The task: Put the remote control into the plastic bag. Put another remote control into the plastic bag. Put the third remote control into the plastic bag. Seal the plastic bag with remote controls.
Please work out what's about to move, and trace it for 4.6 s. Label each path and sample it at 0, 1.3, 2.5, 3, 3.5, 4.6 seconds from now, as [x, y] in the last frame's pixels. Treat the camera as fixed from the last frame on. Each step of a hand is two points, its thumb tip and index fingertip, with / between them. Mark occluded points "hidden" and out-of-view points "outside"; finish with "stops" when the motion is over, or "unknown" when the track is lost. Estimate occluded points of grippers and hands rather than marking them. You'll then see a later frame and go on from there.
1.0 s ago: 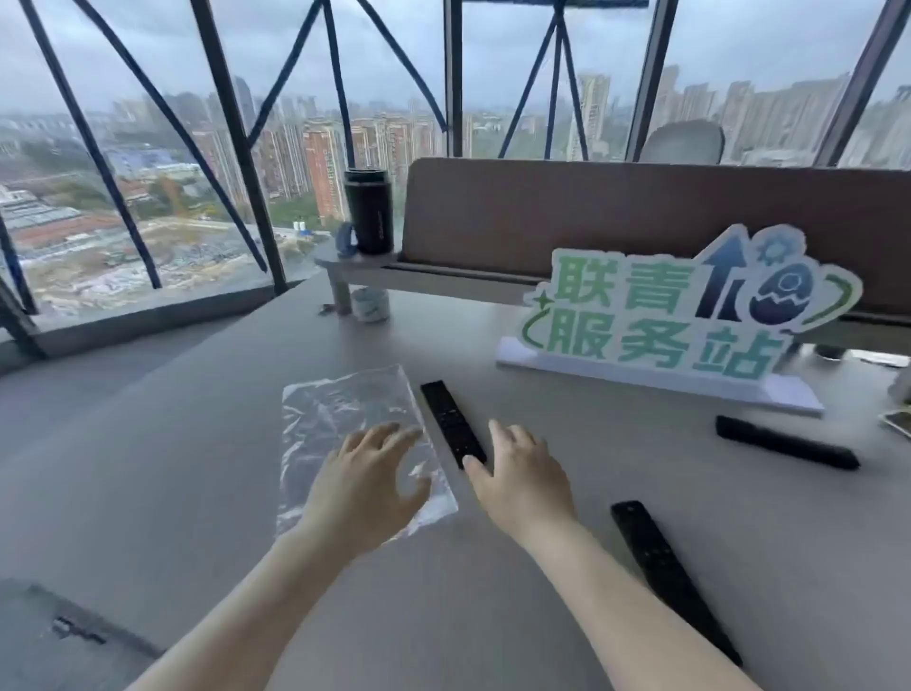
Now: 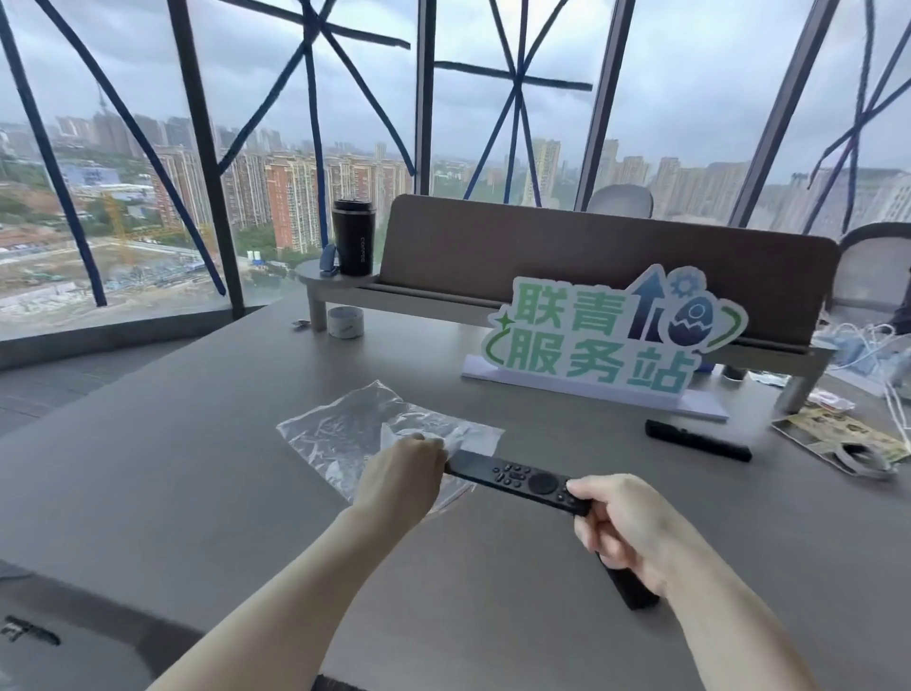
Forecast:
clear plastic zip bag: [382, 445] [490, 474] [503, 460] [485, 472] [529, 440] [708, 495]
black remote control: [515, 482] hidden [478, 471] hidden hidden [726, 596]
black remote control: [621, 573] [621, 573] [621, 573] [621, 573] hidden [587, 517]
slim black remote control: [697, 440] [697, 440] [584, 495] hidden hidden [668, 524]
left hand: [438, 446]/[432, 467] [550, 436]/[539, 465] [574, 427]/[563, 447] [537, 490]/[541, 478] [477, 413]/[474, 414] [613, 344]/[628, 353]
right hand: [571, 494]/[576, 516] [618, 518]/[598, 524] [602, 522]/[598, 503] [581, 487]/[570, 466] [640, 398]/[611, 391] [693, 331]/[691, 298]

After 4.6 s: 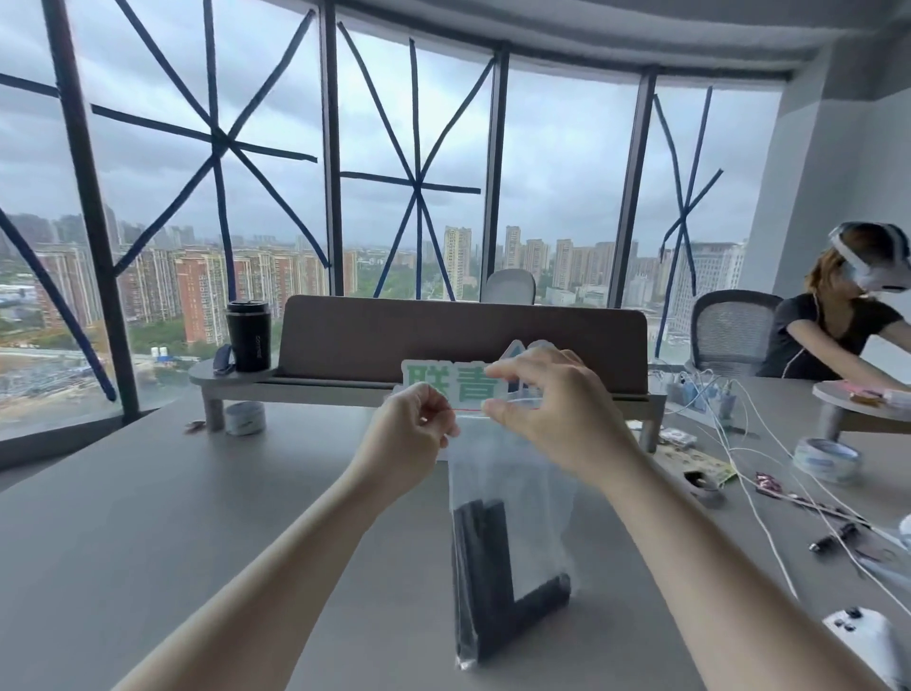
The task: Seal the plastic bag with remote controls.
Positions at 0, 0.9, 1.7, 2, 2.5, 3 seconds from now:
clear plastic zip bag: [510, 530] [504, 516] [484, 512] [422, 494] [331, 472] [253, 443]
black remote control: [527, 613] [503, 607] [473, 610] [400, 594] [315, 559] hidden
black remote control: [467, 577] [464, 552] [468, 558] [404, 545] [317, 501] hidden
slim black remote control: [494, 563] [498, 558] [507, 574] [441, 560] [349, 513] hidden
left hand: [443, 416]/[449, 423] [444, 400]/[451, 411] [402, 407]/[410, 415] [357, 384]/[360, 395] [272, 369]/[274, 373] [184, 426]/[187, 426]
right hand: [486, 401]/[486, 375] [467, 396]/[467, 407] [512, 401]/[520, 415] [518, 404]/[524, 418] [401, 360]/[410, 374] [294, 436]/[302, 446]

